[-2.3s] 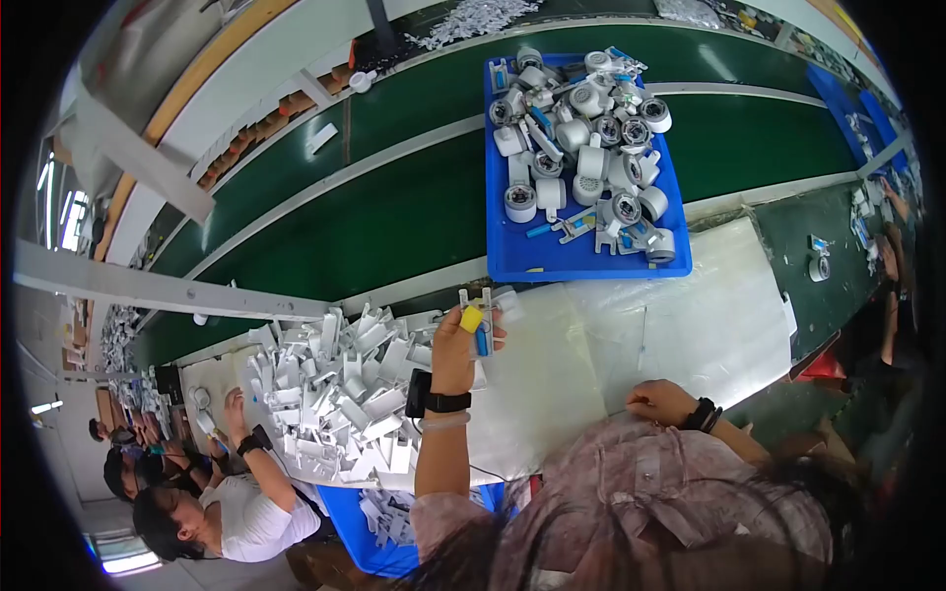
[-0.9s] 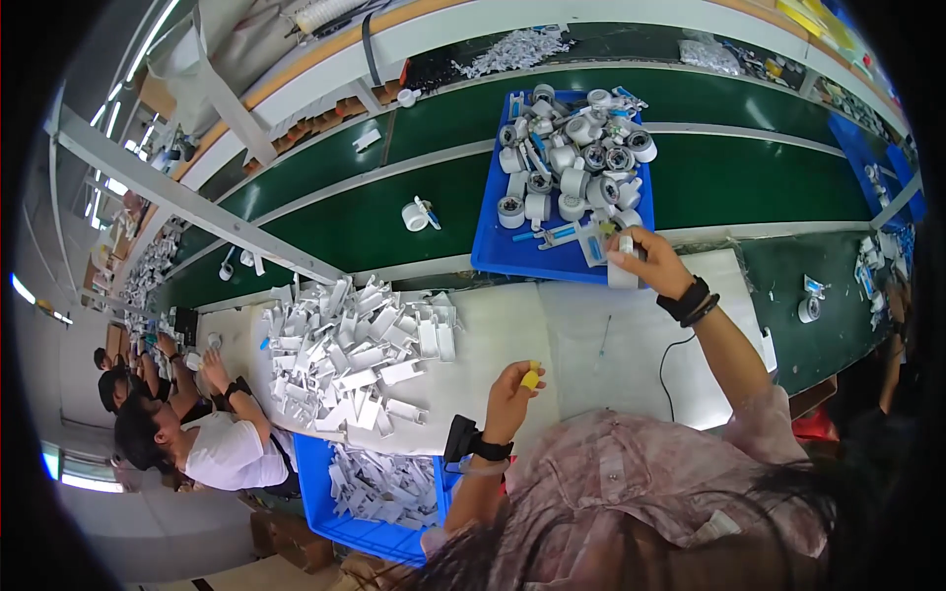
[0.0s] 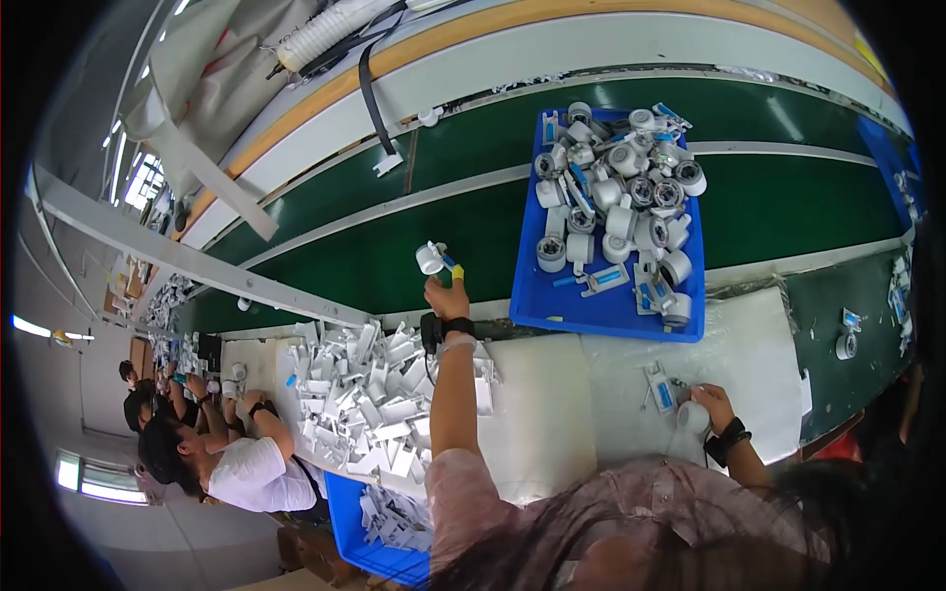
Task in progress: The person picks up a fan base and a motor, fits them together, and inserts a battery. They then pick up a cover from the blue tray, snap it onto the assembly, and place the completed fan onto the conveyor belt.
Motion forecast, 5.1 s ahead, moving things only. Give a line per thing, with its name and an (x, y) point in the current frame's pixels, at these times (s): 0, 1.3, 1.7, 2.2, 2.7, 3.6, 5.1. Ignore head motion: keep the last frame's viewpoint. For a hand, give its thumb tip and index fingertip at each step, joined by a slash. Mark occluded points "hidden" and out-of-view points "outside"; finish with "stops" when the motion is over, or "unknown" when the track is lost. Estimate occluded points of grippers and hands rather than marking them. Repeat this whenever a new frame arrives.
white fan assembly with blue battery: (436, 260) (565, 448) (657, 482) (711, 487) (812, 540) (806, 557) (468, 311)
white fan assembly with blue battery: (677, 403) (710, 432) (725, 435) (737, 428) (737, 428) (737, 428) (691, 383)
left hand: (455, 274)/(433, 276) (486, 395)/(480, 380) (530, 429)/(530, 409) (561, 431)/(561, 414) (636, 436)/(638, 411) (626, 440)/(627, 416) (417, 295)/(419, 289)
right hand: (694, 388)/(685, 399) (689, 376)/(679, 388) (676, 380)/(670, 391) (670, 394)/(671, 391) (681, 457)/(700, 419) (678, 462)/(687, 432) (705, 400)/(704, 384)

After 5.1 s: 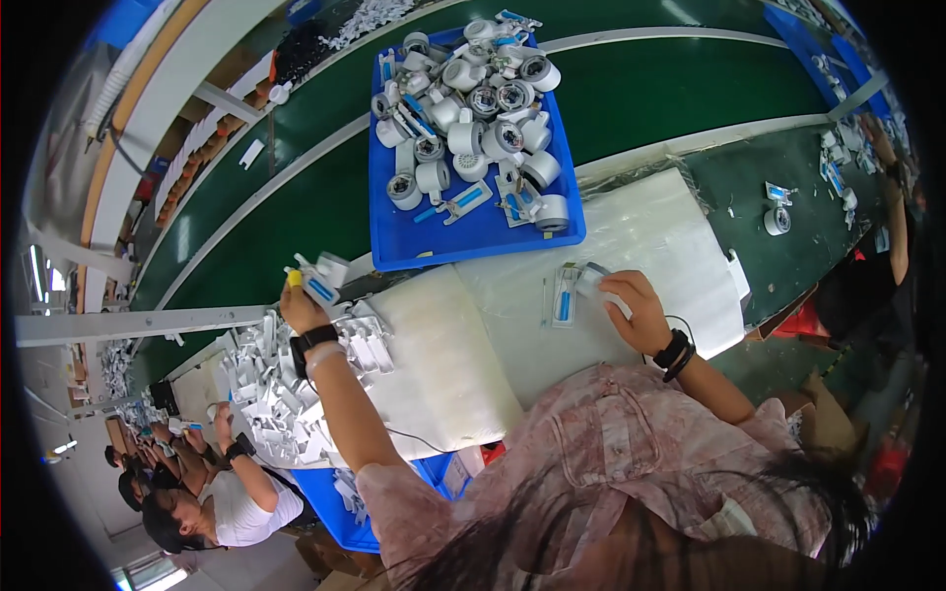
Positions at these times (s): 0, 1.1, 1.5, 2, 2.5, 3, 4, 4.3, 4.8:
white fan assembly with blue battery: (321, 276) (313, 411) stops
white fan assembly with blue battery: (581, 290) (583, 343) (576, 363) (587, 369) (593, 370) (604, 378) (604, 371) (600, 371) (607, 377)
left hand: (295, 273)/(297, 265) (590, 342)/(585, 310) (578, 369)/(575, 344) (573, 362)/(583, 344) (579, 371)/(579, 335) (593, 389)/(595, 350) (601, 379)/(595, 343) (598, 379)/(596, 347) (589, 377)/(594, 365)
right hand: (612, 304)/(605, 287) (604, 343)/(594, 337) (604, 360)/(598, 350) (612, 347)/(610, 337) (617, 368)/(617, 365) (615, 378)/(619, 375) (613, 374)/(616, 370) (613, 376)/(615, 374) (611, 376)/(611, 358)

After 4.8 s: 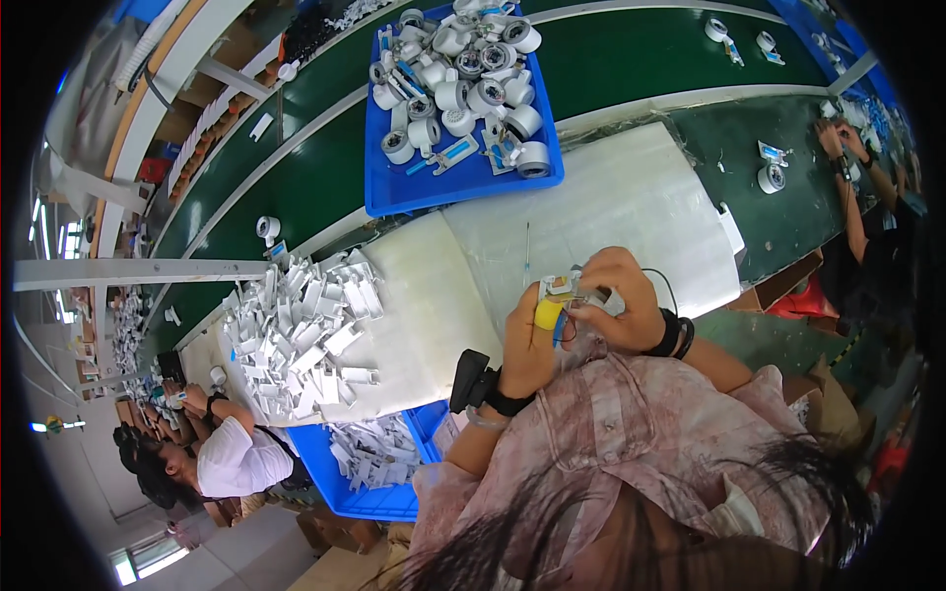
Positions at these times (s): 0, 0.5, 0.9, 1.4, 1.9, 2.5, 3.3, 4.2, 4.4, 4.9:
white fan assembly with blue battery: (576, 298) (579, 281) (582, 299) (581, 300) (577, 298) (501, 294) (281, 207) stops
white fan assembly with blue battery: (721, 38) (721, 38) (721, 38) (721, 38) (721, 38) (721, 38) (721, 38) (684, 24) (688, 37) (750, 118)
left hand: (559, 300)/(567, 291) (543, 305)/(543, 291) (558, 316)/(555, 301) (560, 316)/(559, 299) (559, 312)/(557, 296) (479, 277)/(483, 265) (320, 238)/(312, 236) (408, 266)/(403, 255) (441, 250)/(437, 241) (604, 237)/(582, 186)
right hand: (584, 302)/(581, 279) (593, 279)/(600, 234) (587, 284)/(592, 270) (586, 281)/(588, 274) (578, 280)/(581, 272) (569, 258)/(562, 243) (629, 191)/(622, 175) (674, 63)/(672, 59) (667, 62)/(664, 55) (622, 193)/(610, 182)

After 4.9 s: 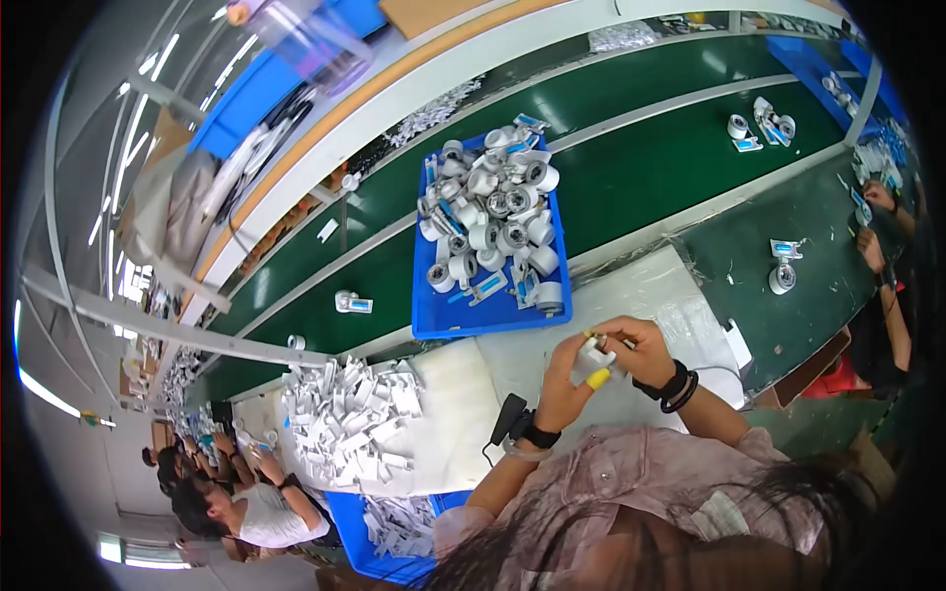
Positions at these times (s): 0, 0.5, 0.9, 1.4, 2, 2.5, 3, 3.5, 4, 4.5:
white fan assembly with blue battery: (596, 356) (543, 426) (540, 431) (534, 437) (536, 439) (534, 434) (535, 430) (536, 433) (541, 421) (549, 414)
left hand: (596, 371)/(577, 329) (568, 400)/(554, 368) (551, 397)/(556, 380) (567, 428)/(566, 397) (570, 429)/(568, 398) (572, 424)/(569, 395) (574, 422)/(571, 393) (570, 422)/(571, 399) (555, 416)/(563, 397) (552, 416)/(553, 407)
right hand: (607, 337)/(597, 328) (587, 382)/(578, 371) (587, 400)/(582, 394) (578, 420)/(574, 415) (580, 418)/(575, 415) (580, 418)/(577, 412) (581, 418)/(577, 413) (580, 422)/(578, 416) (581, 398)/(574, 369) (581, 402)/(590, 361)

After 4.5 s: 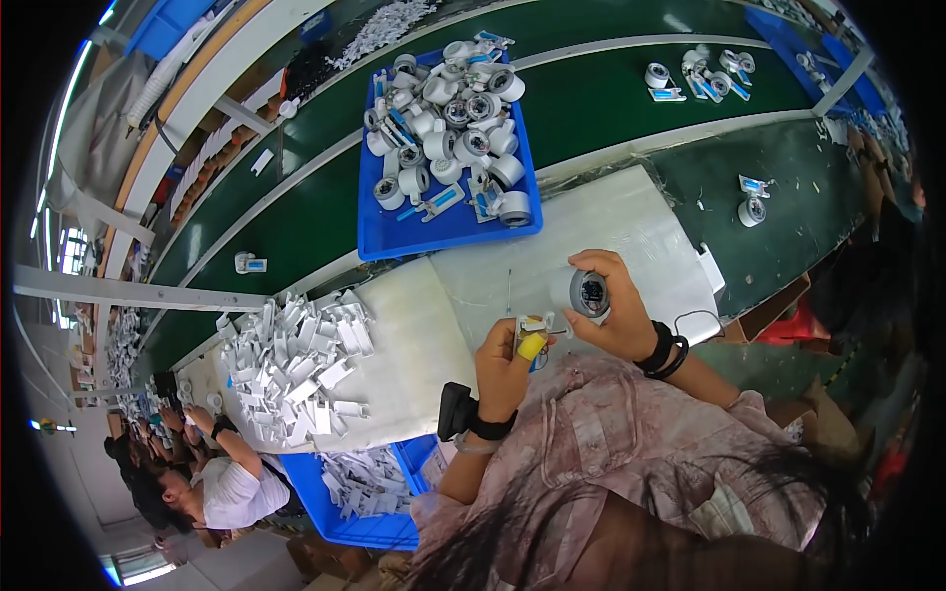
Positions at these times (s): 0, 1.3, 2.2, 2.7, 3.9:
white fan assembly with blue battery: (565, 310) (557, 318) (552, 318) stops
right hand: (570, 314)/(582, 262) (564, 319)/(559, 280) (558, 313)/(550, 275) stops

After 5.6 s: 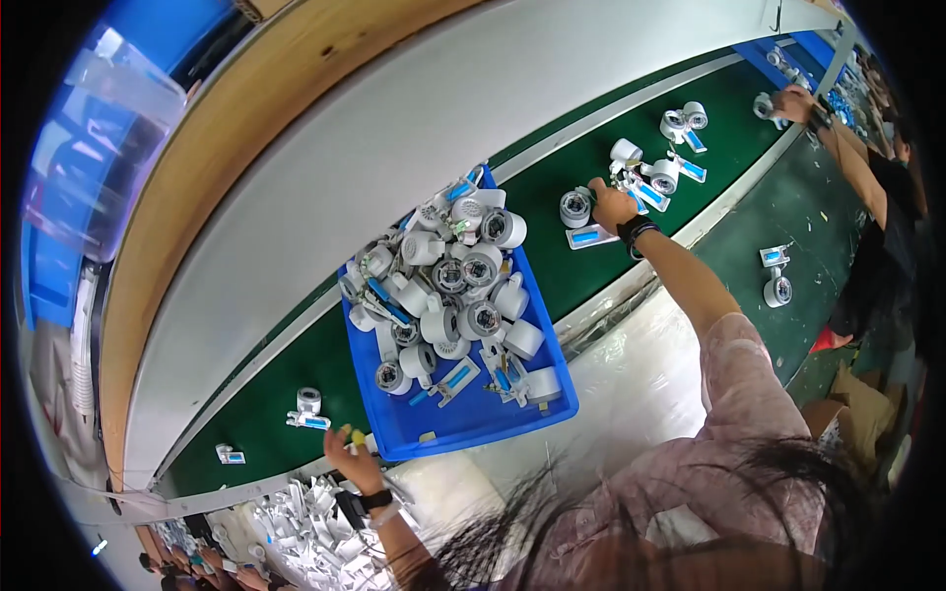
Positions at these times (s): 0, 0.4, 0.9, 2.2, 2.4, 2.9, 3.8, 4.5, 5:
white fan assembly with blue battery: (582, 217) (644, 329) (652, 545) outside outside outside outside outside outside
left hand: (357, 438)/(344, 430) (534, 453)/(532, 433) (628, 482)/(617, 460) (594, 524)/(604, 498) (602, 529)/(608, 504) (616, 542)/(623, 521) (617, 546)/(622, 518) (619, 533)/(619, 512) (615, 541)/(617, 517)
right hand: (599, 202)/(594, 188) (631, 298)/(619, 296) (648, 450)/(627, 446) (643, 511)/(645, 510) (641, 521)/(641, 525) (633, 534)/(637, 537) (634, 531)/(636, 531) (633, 532)/(635, 535) (631, 501)/(615, 490)

